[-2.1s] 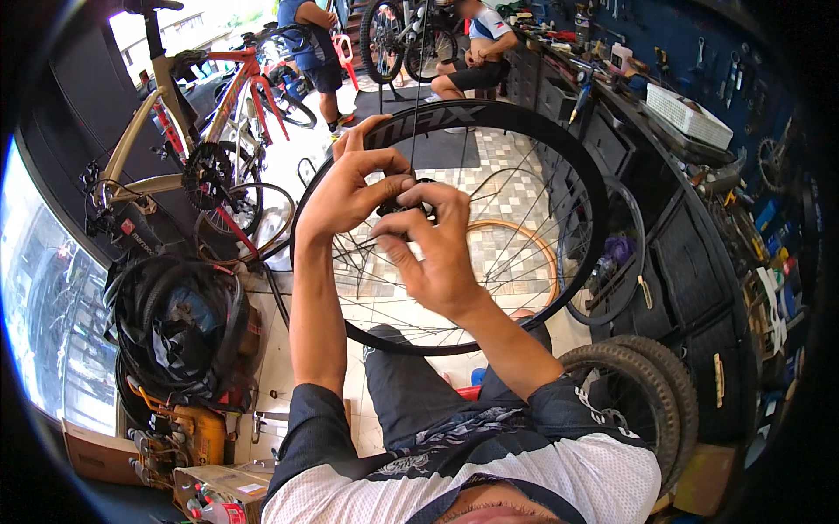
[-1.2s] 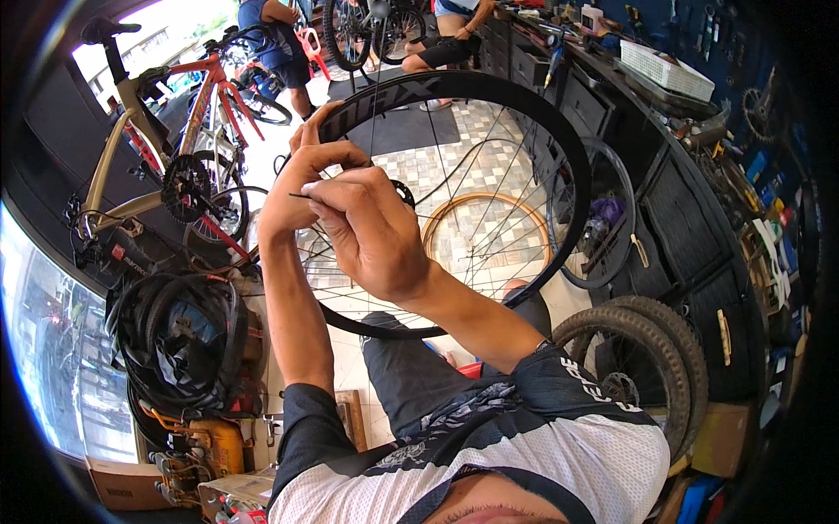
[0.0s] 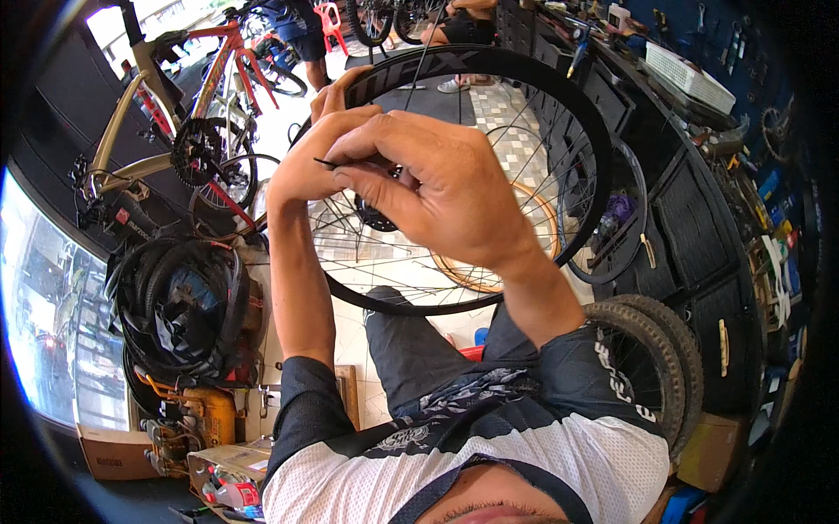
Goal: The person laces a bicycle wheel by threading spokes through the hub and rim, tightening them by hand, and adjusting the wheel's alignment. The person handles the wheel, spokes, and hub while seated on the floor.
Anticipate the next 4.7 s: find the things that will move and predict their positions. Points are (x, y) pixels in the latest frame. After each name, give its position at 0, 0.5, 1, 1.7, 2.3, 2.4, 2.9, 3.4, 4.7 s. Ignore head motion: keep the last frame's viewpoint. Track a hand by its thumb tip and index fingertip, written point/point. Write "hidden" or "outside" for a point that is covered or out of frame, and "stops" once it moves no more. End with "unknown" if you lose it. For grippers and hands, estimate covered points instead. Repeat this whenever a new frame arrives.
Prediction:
thin black spoke: (419, 72) (405, 75) (389, 78) (401, 74) (412, 77) (416, 80) (438, 85) (434, 91) (421, 69)
thin black spoke: (334, 166) (311, 192) (322, 237) (336, 208) (351, 228) (356, 229) (363, 235) (371, 232) (356, 268)
left hand: (379, 163)/(391, 122) (381, 144)/(398, 119) (396, 159)/(381, 155) (406, 159)/(392, 160) (407, 171)/(388, 169) (408, 173)/(393, 168) (415, 178)/(405, 169) (414, 177)/(404, 169) (413, 154)/(405, 146)
right hand: (346, 178)/(339, 152) (326, 197)/(319, 172) (387, 244)/(348, 218) (429, 211)/(376, 207) (439, 213)/(456, 187) (440, 216)/(454, 199) (458, 220)/(466, 207) (472, 207)/(476, 196) (442, 216)/(415, 176)

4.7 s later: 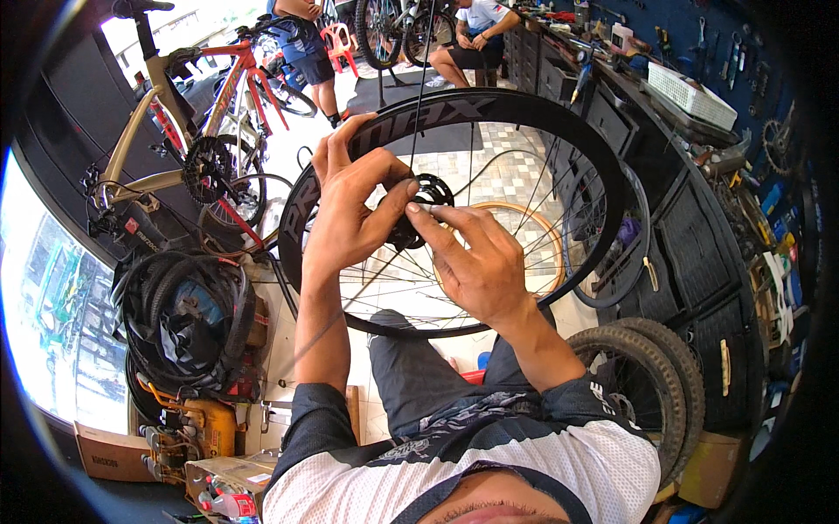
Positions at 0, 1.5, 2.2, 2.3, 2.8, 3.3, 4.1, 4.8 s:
thin black spoke: (419, 105) (428, 93) (421, 95) (420, 92) (422, 89) (400, 82) (430, 105) (475, 116)
thin black spoke: (357, 296) (452, 335) (532, 273) (525, 263) (482, 207) (468, 158) (444, 84) hidden
left hand: (412, 187)/(405, 180) (416, 172)/(408, 169) (417, 173)/(407, 171) (416, 173)/(405, 171) (419, 167)/(407, 165) (406, 158)/(396, 154) (420, 188)/(414, 177) (427, 181)/(413, 185)
right hand: (440, 247)/(413, 210) (434, 258)/(440, 245) (478, 237)/(497, 231) (460, 250)/(475, 245) (477, 217)/(487, 210) (509, 221)/(512, 210) (434, 129)/(431, 99) (480, 121)/(469, 119)

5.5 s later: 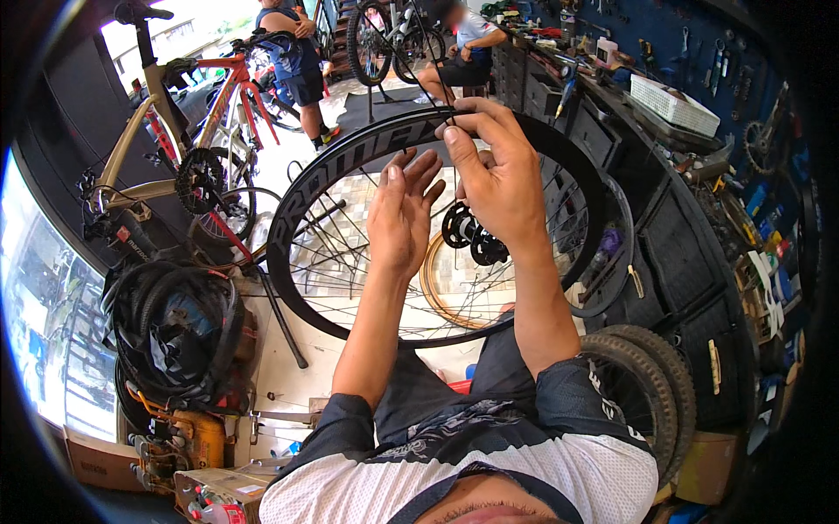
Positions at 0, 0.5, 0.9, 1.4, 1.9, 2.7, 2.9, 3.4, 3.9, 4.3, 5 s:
thin black spoke: (446, 131) (446, 135) (446, 138) (449, 183) (436, 219) (428, 223) stops
thin black spoke: hidden hidden hidden (472, 189) (461, 208) stops
left hand: (388, 165)/(416, 149) (407, 223)/(413, 220) (382, 180)/(376, 158) (388, 167)/(395, 152) (396, 165)/(399, 150) (397, 172)/(400, 156) (395, 173)/(399, 155) (403, 174)/(409, 161) (403, 177)/(411, 163) (405, 181)/(412, 165) (398, 171)/(409, 159)
right hand: (450, 134)/(451, 131) (450, 139)/(447, 136) (448, 141)/(445, 137) (456, 214)/(455, 198) (444, 270)/(449, 264) (438, 264)/(443, 262) stops

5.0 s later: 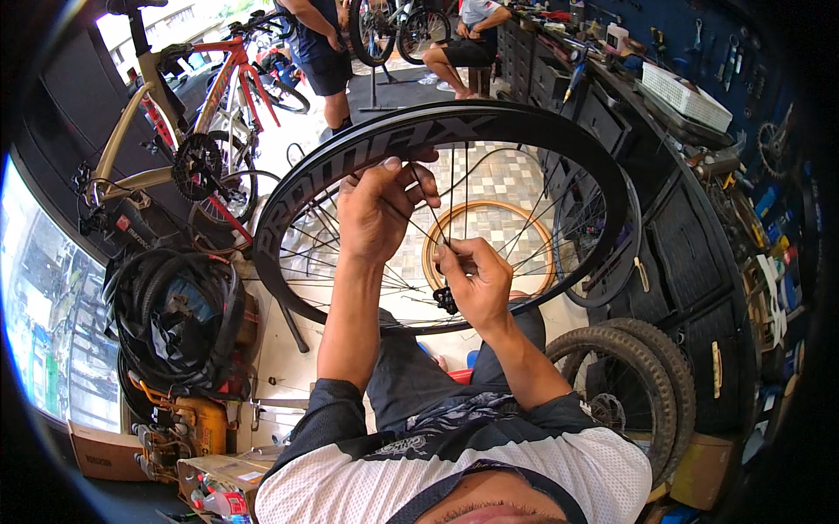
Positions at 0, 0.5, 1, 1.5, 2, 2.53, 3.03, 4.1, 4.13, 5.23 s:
thin black spoke: (433, 212) (432, 209) (432, 209) (432, 208) (431, 207) (431, 205) (427, 193) hidden hidden hidden
thin black spoke: (465, 199) (462, 196) (461, 193) (462, 191) (462, 190) (462, 189) (473, 187) (477, 209) stops
left hand: (397, 157)/(410, 143) (399, 153)/(411, 144) (401, 154)/(416, 142) (401, 151)/(410, 140) (397, 149)/(406, 140) (396, 143)/(410, 142) (425, 211)/(359, 175) (497, 150)/(492, 147) (498, 150)/(492, 149) (508, 148)/(503, 146)
right hand: (441, 251)/(447, 246) (440, 246)/(446, 243) (438, 244)/(445, 241) (441, 243)/(446, 240) (439, 241)/(446, 240) (440, 238)/(448, 223) (456, 227)/(463, 219) (457, 240)/(466, 229) (458, 241)/(466, 230) (467, 229)/(476, 218)

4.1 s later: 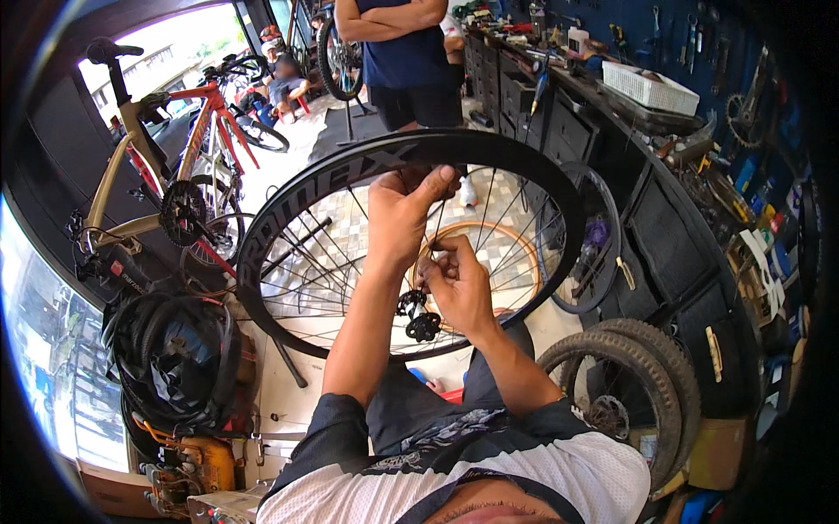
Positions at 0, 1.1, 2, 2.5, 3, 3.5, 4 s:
right hand: (423, 260)/(431, 249) (431, 248)/(439, 237) (426, 250)/(436, 237) (427, 248)/(436, 236) stops

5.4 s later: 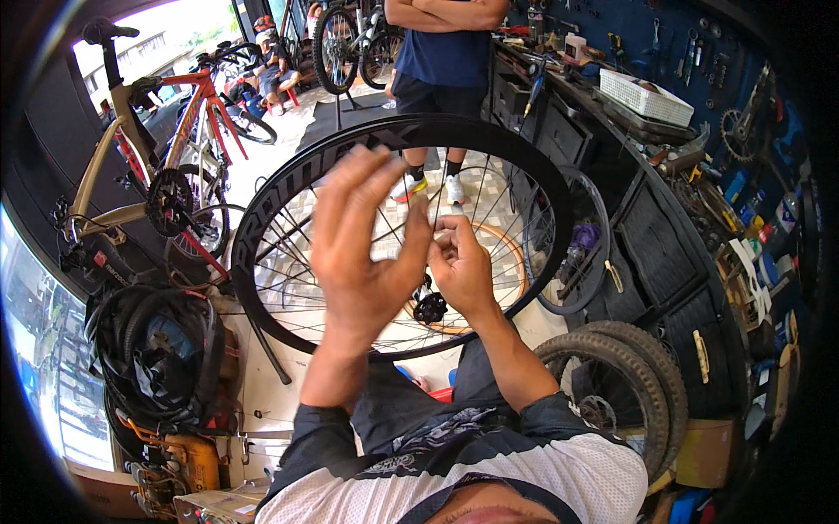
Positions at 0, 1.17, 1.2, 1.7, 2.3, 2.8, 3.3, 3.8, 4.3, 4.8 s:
left hand: (416, 205)/(401, 162) (398, 144)/(377, 103) (399, 144)/(378, 103) (415, 273)/(390, 243) (421, 262)/(425, 258) (400, 269)/(406, 269) (394, 282)/(399, 280) (390, 283)/(394, 281) stops
right hand: (425, 242)/(435, 227) (583, 219)/(582, 207) (583, 221)/(575, 211) (575, 230)/(559, 229) (566, 267)/(543, 267) (568, 234)/(544, 253) (572, 191)/(552, 213) (513, 204)/(517, 188) (409, 216)/(435, 170) (395, 199)/(424, 158)

